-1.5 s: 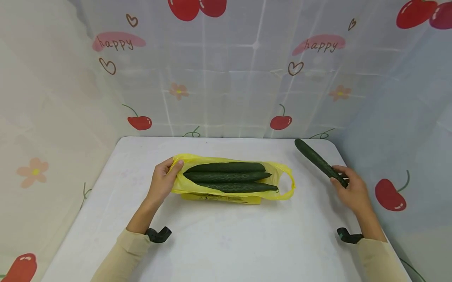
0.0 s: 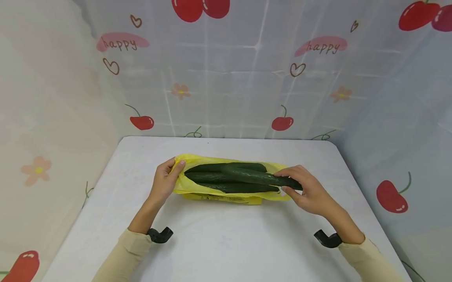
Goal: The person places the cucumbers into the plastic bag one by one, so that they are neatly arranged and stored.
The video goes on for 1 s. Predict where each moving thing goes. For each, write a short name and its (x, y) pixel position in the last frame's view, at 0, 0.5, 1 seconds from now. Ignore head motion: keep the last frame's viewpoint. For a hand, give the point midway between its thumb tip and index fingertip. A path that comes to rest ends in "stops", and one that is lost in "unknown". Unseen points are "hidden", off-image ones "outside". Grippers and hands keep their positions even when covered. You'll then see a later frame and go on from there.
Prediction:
dark green cucumber: (261, 177) (232, 174) (220, 169)
right hand: (281, 182) (254, 175) (240, 168)

